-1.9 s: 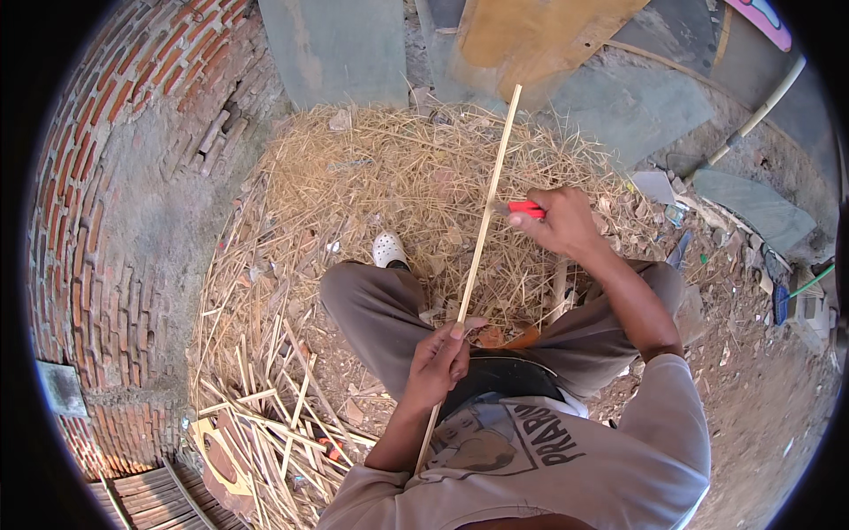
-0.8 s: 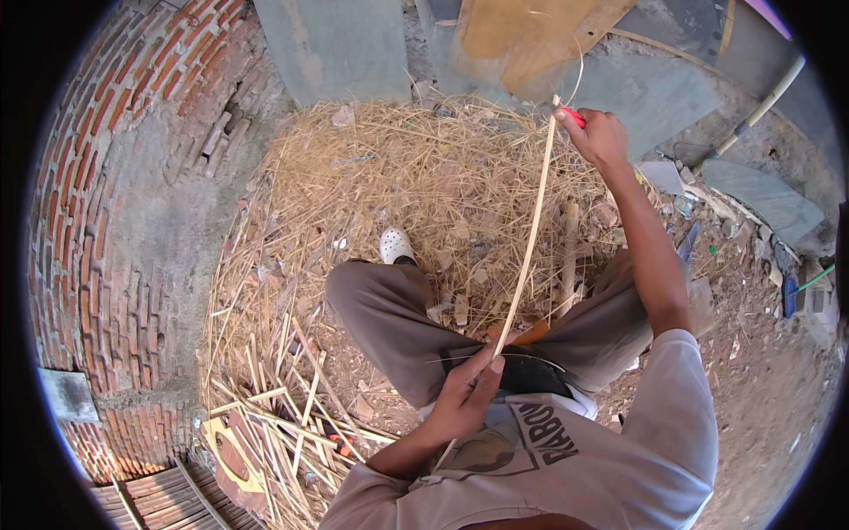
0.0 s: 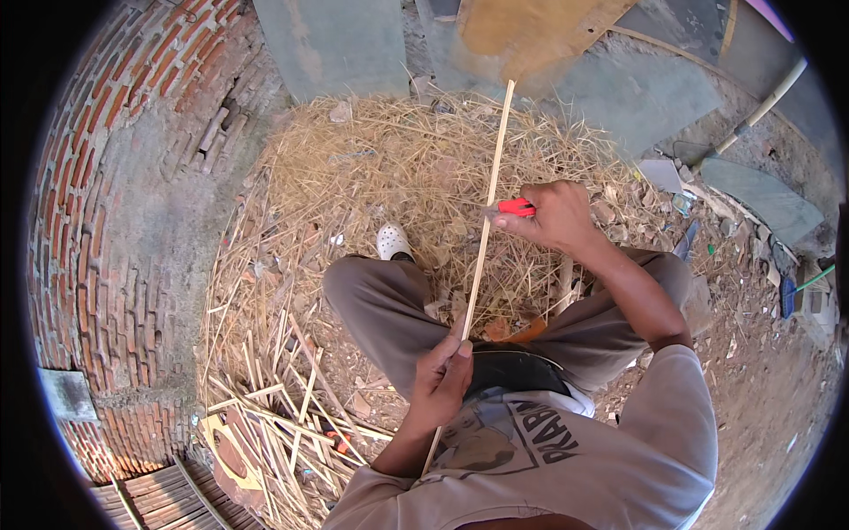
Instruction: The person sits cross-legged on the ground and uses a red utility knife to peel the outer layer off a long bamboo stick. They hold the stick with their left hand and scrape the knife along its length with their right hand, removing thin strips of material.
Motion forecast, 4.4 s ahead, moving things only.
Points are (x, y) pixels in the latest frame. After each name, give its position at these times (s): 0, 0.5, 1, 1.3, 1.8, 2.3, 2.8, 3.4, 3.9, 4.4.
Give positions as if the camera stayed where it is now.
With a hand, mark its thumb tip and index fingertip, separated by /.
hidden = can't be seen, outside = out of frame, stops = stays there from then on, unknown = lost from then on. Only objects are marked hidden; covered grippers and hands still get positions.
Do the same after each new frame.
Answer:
long bamboo stick: (478, 276) (481, 283) (502, 285) (518, 287) (471, 270) (505, 285) (468, 270) (475, 269) (492, 272) (479, 270)
red utility knife: (515, 208) (508, 235) (551, 144) (535, 178) (500, 245) (570, 121) (494, 268) (511, 206) (511, 220) (510, 235)
left hand: (466, 349)/(462, 310) (473, 358)/(468, 319) (482, 376)/(481, 333) (478, 385)/(491, 354) (454, 332)/(474, 323) (475, 362)/(495, 356) (450, 342)/(466, 328) (460, 345)/(472, 326) (467, 362)/(476, 335) (462, 349)/(465, 319)
right hand: (492, 237)/(531, 219) (488, 257)/(529, 237) (527, 153)/(561, 160) (588, 90)/(602, 130) (485, 272)/(523, 237) (550, 118)/(578, 135) (479, 294)/(518, 257) (490, 231)/(533, 207) (568, 115)/(581, 153) (492, 256)/(534, 231)

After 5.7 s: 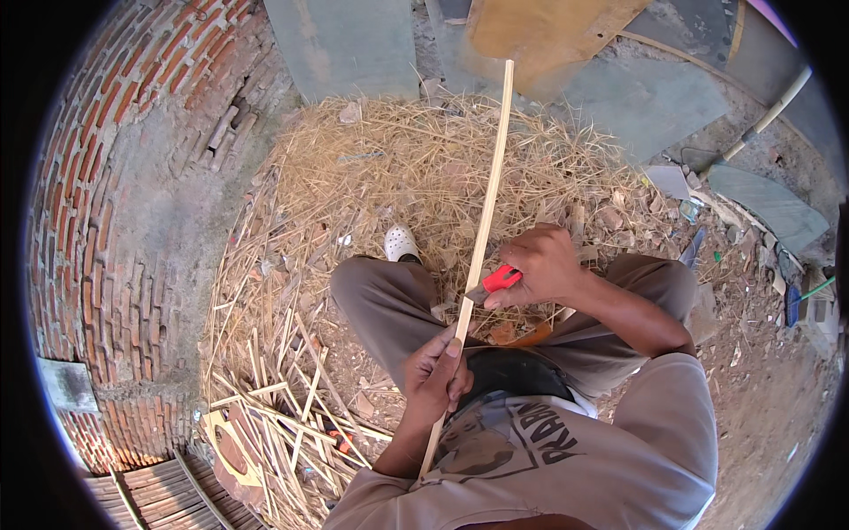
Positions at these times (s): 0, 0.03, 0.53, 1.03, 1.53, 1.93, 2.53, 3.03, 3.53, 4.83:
long bamboo stick: (475, 269) (476, 270) (487, 276) (476, 267) (485, 278) (514, 277) (481, 259) (494, 261) (534, 276) (486, 265)
red utility knife: (500, 280) (500, 275) (524, 207) (500, 258) (531, 161) (580, 104) (509, 253) (537, 175) (613, 110) (520, 203)
left hand: (450, 343)/(467, 321) (451, 344)/(470, 322) (457, 345)/(479, 325) (456, 338)/(478, 318) (459, 355)/(480, 336) (478, 365)/(500, 346) (466, 329)/(468, 299) (477, 338)/(478, 305) (493, 373)/(502, 341) (479, 349)/(477, 315)
right hand: (487, 289)/(522, 256) (487, 285)/(523, 252) (497, 241)/(534, 224) (487, 287)/(526, 247) (508, 183)/(550, 173) (567, 96)/(590, 117) (495, 279)/(534, 245) (515, 193)/(554, 179) (595, 96)/(617, 117) (505, 203)/(546, 195)

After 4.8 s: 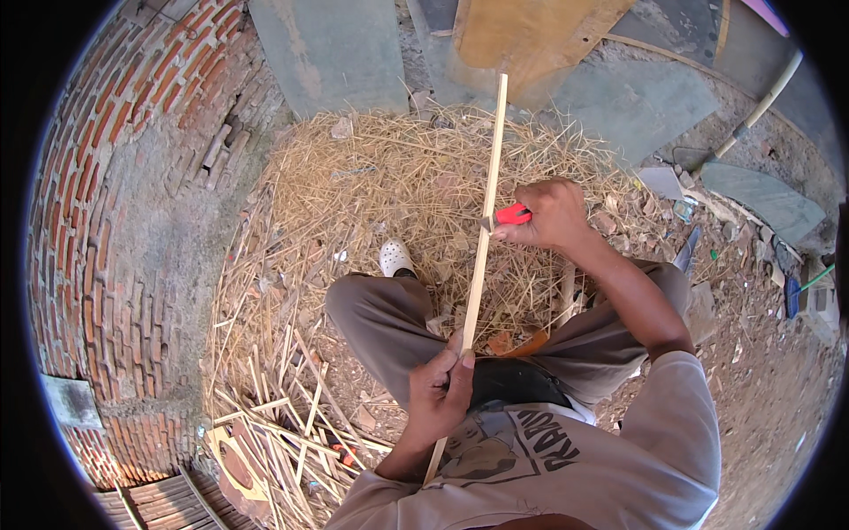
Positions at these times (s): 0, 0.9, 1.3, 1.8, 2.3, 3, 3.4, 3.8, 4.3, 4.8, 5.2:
long bamboo stick: (478, 280) (474, 271) (493, 285) (476, 281) (482, 289) (495, 297) (459, 292) (456, 278) (463, 286) (510, 300) (470, 289)
red utility knife: (511, 216) (512, 241) (537, 183) (513, 217) (531, 159) (563, 119) (526, 190) (500, 257) (493, 250) (555, 147) (498, 256)
left hand: (472, 363)/(470, 329) (459, 358)/(460, 325) (468, 375)/(469, 340) (464, 366)/(466, 332) (465, 377)/(468, 343) (474, 392)/(481, 359) (448, 367)/(448, 337) (449, 353)/(455, 327) (461, 353)/(461, 326) (486, 379)/(492, 351) (463, 367)/(466, 337)
right hand: (495, 217)/(537, 206) (493, 276)/(534, 241) (505, 215)/(546, 203) (495, 242)/(539, 214) (512, 174)/(548, 169) (552, 113)/(578, 129) (511, 196)/(542, 197) (484, 284)/(520, 255) (477, 276)/(516, 249) (523, 152)/(555, 170) (484, 261)/(520, 243)

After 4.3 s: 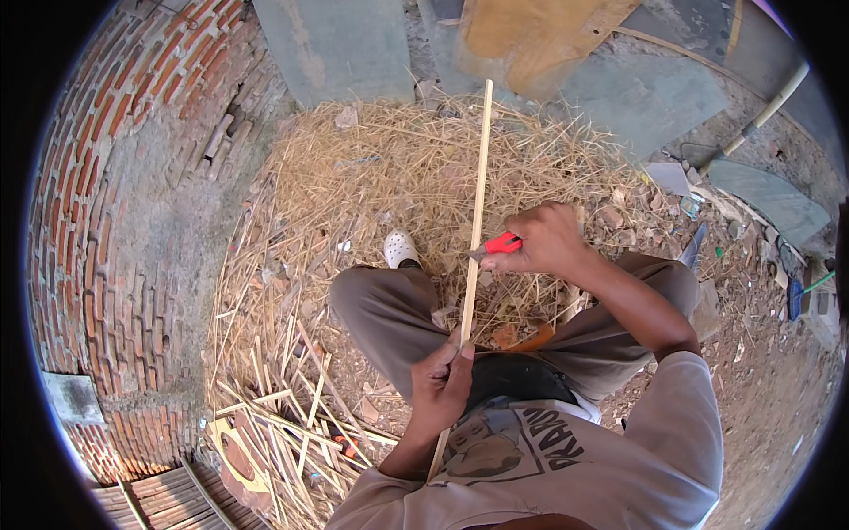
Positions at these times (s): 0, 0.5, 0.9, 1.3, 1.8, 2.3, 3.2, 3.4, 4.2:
long bamboo stick: (471, 281) (519, 296) (478, 284) (481, 286) (504, 297) (478, 289) (519, 299) (517, 301) (477, 276)
red utility knife: (501, 244) (565, 140) (507, 250) (511, 209) (547, 151) (551, 150) (559, 147) (560, 134) (510, 238)
left hand: (468, 350)/(468, 321) (494, 376)/(499, 348) (471, 363)/(473, 333) (476, 358)/(479, 329) (486, 380)/(493, 350) (464, 394)/(474, 367) (495, 410)/(502, 377) (496, 416)/(506, 385) (461, 358)/(466, 325)
right hand: (485, 271)/(525, 243) (533, 144)/(564, 164) (493, 256)/(529, 237) (492, 229)/(529, 210) (527, 158)/(556, 158) (584, 100)/(598, 133) (537, 154)/(562, 155) (545, 126)/(569, 139) (492, 262)/(534, 234)

